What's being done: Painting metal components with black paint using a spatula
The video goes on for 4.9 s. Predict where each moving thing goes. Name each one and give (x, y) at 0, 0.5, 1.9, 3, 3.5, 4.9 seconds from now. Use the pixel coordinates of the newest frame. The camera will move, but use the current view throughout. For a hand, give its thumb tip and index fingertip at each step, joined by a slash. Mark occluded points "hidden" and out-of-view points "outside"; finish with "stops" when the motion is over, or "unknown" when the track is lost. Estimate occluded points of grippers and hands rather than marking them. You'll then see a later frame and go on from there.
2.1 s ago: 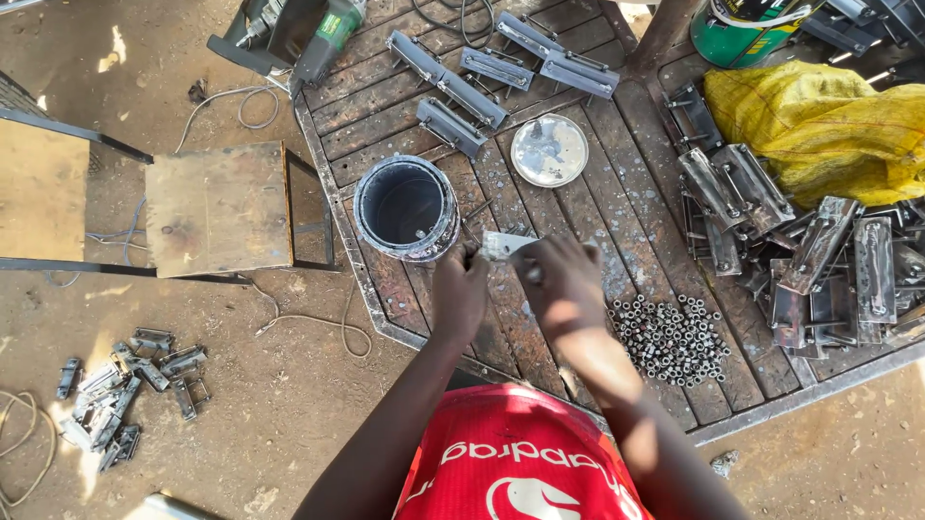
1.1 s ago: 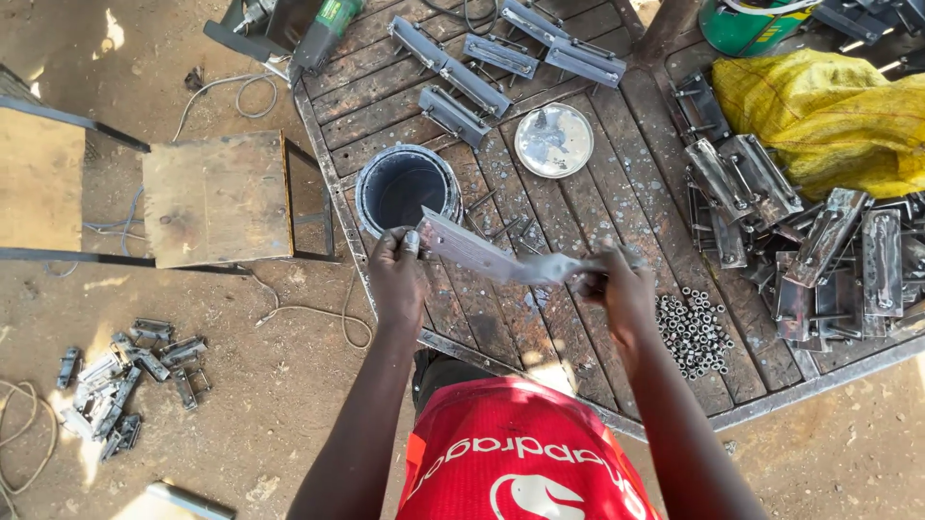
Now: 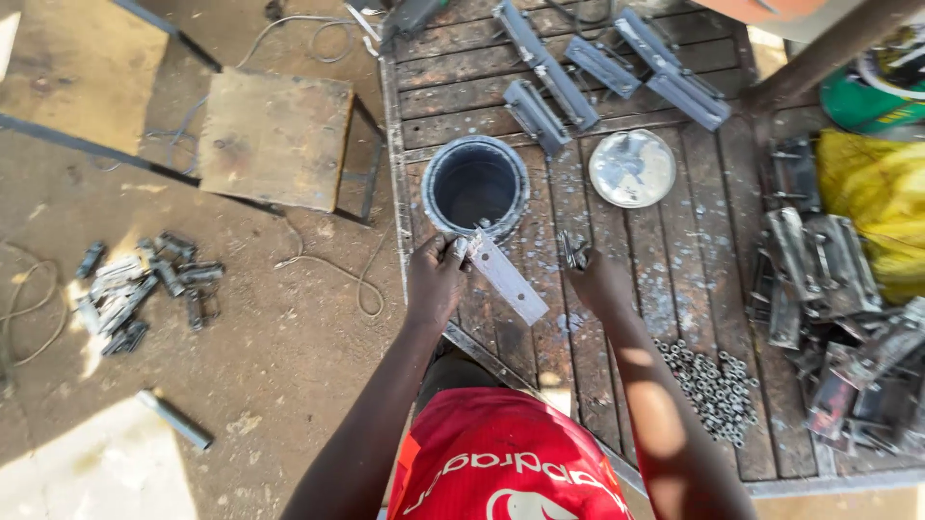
paint-covered flat brush: (575, 256) (622, 321) (652, 313) (625, 336) (675, 317) (579, 184)
metal bracket plate with holes: (506, 279) (550, 283) (581, 301) (599, 265) (574, 311) (438, 166)
square steel U-bolt: (580, 270) (595, 297) (614, 298) (609, 266) (580, 296) (428, 159)
left hand: (461, 242)/(467, 245) (527, 236)/(532, 238) (567, 252)/(573, 256) (539, 302)/(534, 310) (577, 330)/(577, 264) (465, 187)/(391, 137)
right hand: (571, 269)/(583, 261) (610, 346)/(604, 332) (631, 313)/(623, 305) (614, 280)/(607, 289) (596, 318)/(582, 318) (613, 140)/(599, 163)

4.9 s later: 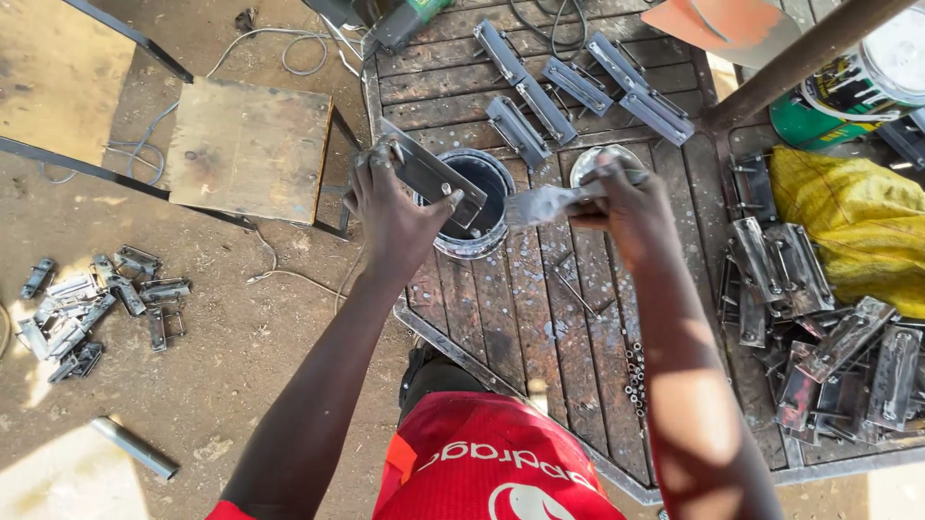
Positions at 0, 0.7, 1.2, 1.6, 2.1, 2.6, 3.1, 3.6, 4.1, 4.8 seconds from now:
paint-covered flat brush: (571, 198) (463, 185) (497, 210) (510, 214) (503, 203) (497, 201) (530, 216) (535, 215) (555, 186) (565, 169)
metal bracket plate with holes: (434, 181) (386, 129) (405, 120) (444, 139) (442, 138) (437, 134) (442, 146) (465, 154) (479, 157) (483, 166)
square steel U-bolt: (425, 173) (378, 123) (399, 113) (443, 135) (442, 134) (441, 131) (435, 130) (452, 147) (458, 147) (457, 170)
left hand: (461, 200)/(388, 152) (413, 155)/(353, 109) (429, 158)/(380, 97) (463, 179)/(422, 118) (466, 180)/(419, 122) (461, 173)/(417, 118) (459, 165)/(408, 113) (457, 138)/(416, 136) (475, 127)/(455, 152) (484, 133)/(465, 157)
right hand: (603, 156)/(589, 177) (455, 187)/(463, 184) (512, 209)/(508, 217) (530, 215)/(527, 218) (520, 202)/(520, 208) (507, 203)/(508, 203) (544, 219)/(545, 219) (552, 215)/(549, 226) (574, 180)/(570, 194) (582, 165)/(581, 176)

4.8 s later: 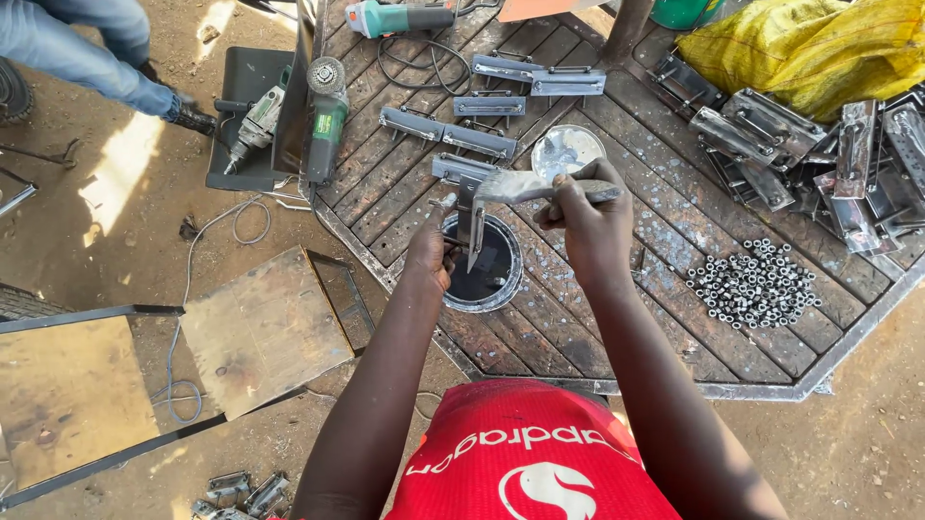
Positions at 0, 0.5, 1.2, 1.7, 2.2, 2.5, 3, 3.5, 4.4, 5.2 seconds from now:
paint-covered flat brush: (546, 188) (548, 193) (543, 193) (552, 192) (572, 207) (559, 216) (555, 207) (575, 216) (684, 289) (716, 244)
metal bracket plate with holes: (470, 221) (472, 219) (479, 220) (478, 214) (466, 207) (468, 206) (473, 214) (472, 220) (576, 260) (613, 244)
square steel U-bolt: (451, 238) (452, 236) (458, 234) (458, 226) (451, 197) (451, 195) (458, 199) (455, 204) (550, 264) (594, 260)
square steel U-bolt: (637, 266) (637, 266) (637, 266) (637, 266) (637, 266) (637, 266) (637, 266) (637, 266) (598, 263) (655, 214)
left hand: (454, 198)/(449, 223) (451, 191)/(451, 222) (453, 196)/(454, 231) (471, 195)/(460, 218) (490, 209)/(421, 198) (497, 208)/(417, 195) (501, 216)/(426, 197) (494, 219)/(425, 202) (590, 276)/(535, 253) (627, 280)/(581, 253)
right hand: (558, 176)/(563, 184) (560, 188)/(564, 189) (557, 187)/(561, 188) (565, 185)/(564, 186) (592, 189)/(592, 197) (568, 205)/(570, 208) (564, 208)/(569, 203) (586, 216)/(587, 214) (621, 283)/(617, 266) (672, 225)/(655, 221)

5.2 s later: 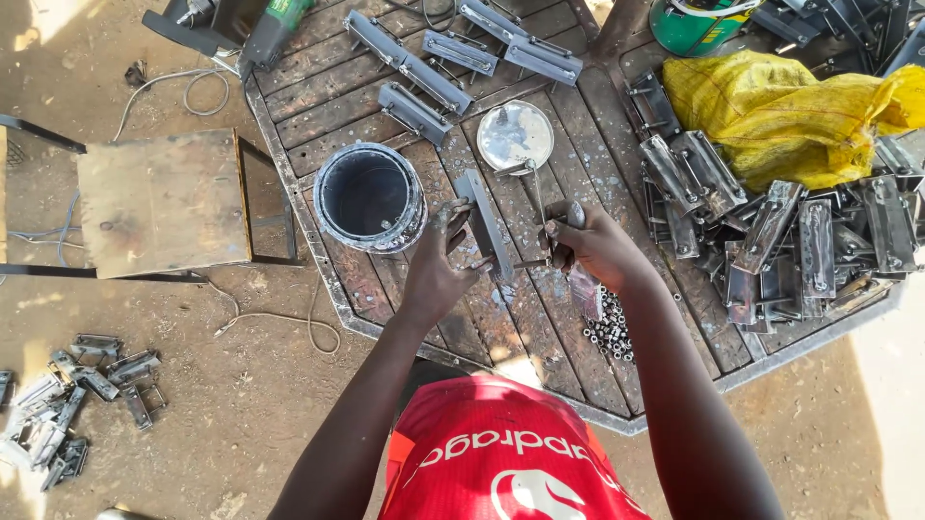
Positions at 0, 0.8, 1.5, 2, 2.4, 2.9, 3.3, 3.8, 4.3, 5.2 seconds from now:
paint-covered flat brush: (582, 263) (570, 269) (566, 289) (566, 287) (562, 283) (570, 264) (582, 237) (596, 205) (626, 194) (673, 176)
metal bracket plate with holes: (486, 227) (488, 226) (505, 237) (519, 241) (514, 237) (526, 226) (550, 210) (563, 168) (612, 99) (617, 125)
square steel U-bolt: (462, 235) (466, 235) (488, 240) (496, 243) (493, 240) (499, 230) (530, 217) (548, 180) hidden hidden
square steel U-bolt: (539, 214) (526, 215) (518, 236) (528, 241) (521, 238) (533, 227) (555, 209) (568, 166) (613, 91) (620, 120)
left hand: (484, 266)/(454, 225) (482, 272)/(448, 216) (493, 284)/(473, 223) (505, 283)/(486, 219) (501, 278)/(479, 215) (498, 269)/(479, 214) (500, 269)/(479, 229) (498, 283)/(485, 264) (490, 277)/(482, 261) (490, 262)/(480, 251)
right hand: (551, 230)/(540, 221) (538, 234)/(530, 225) (528, 259)/(520, 246) (529, 261)/(524, 249) (520, 254)/(515, 240) (536, 243)/(536, 235) (558, 224)/(560, 222) (562, 184)/(572, 185) (613, 117)/(640, 113) (606, 159)/(632, 133)

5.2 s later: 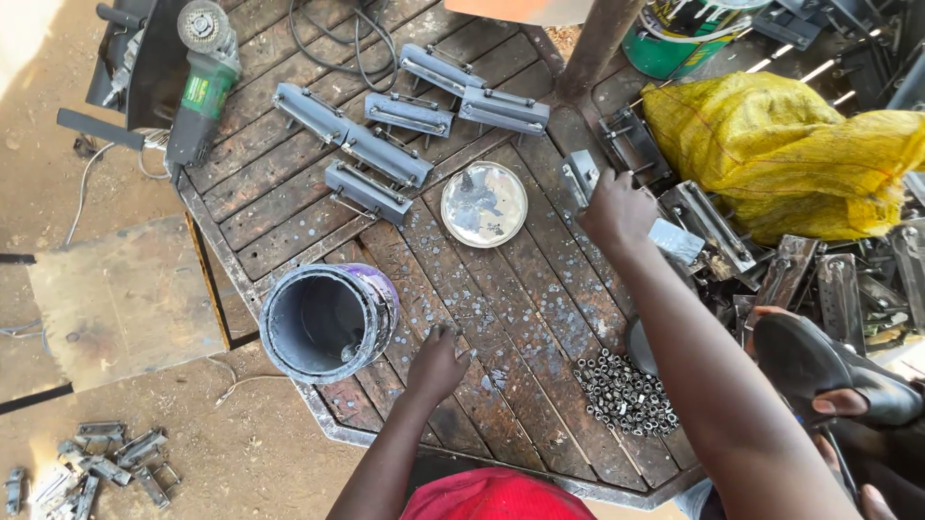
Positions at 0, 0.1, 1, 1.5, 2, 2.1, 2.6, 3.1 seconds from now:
paint-covered flat brush: (662, 234) (664, 241) (657, 245) (564, 371) (642, 319) (658, 289) (656, 244) (656, 246)
metal bracket plate with holes: (591, 186) (594, 191) (588, 195) (589, 211) (589, 211) (589, 211) (584, 196) (575, 201)
square steel U-bolt: (594, 182) (598, 186) (592, 192) (601, 203) (601, 203) (601, 203) (592, 190) (584, 193)
left hand: (469, 356)/(458, 339) (470, 360)/(457, 342) (469, 366)/(458, 348) (465, 366)/(454, 348) (452, 387)/(445, 370) (452, 386)/(441, 372) (444, 367)/(427, 363) (443, 373)/(425, 358)
right hand: (584, 219)/(610, 186) (586, 223)/(612, 191) (580, 216)/(604, 189) (483, 342)/(491, 323) (565, 281)/(587, 261) (594, 256)/(613, 222) (601, 218)/(608, 194) (591, 228)/(612, 188)

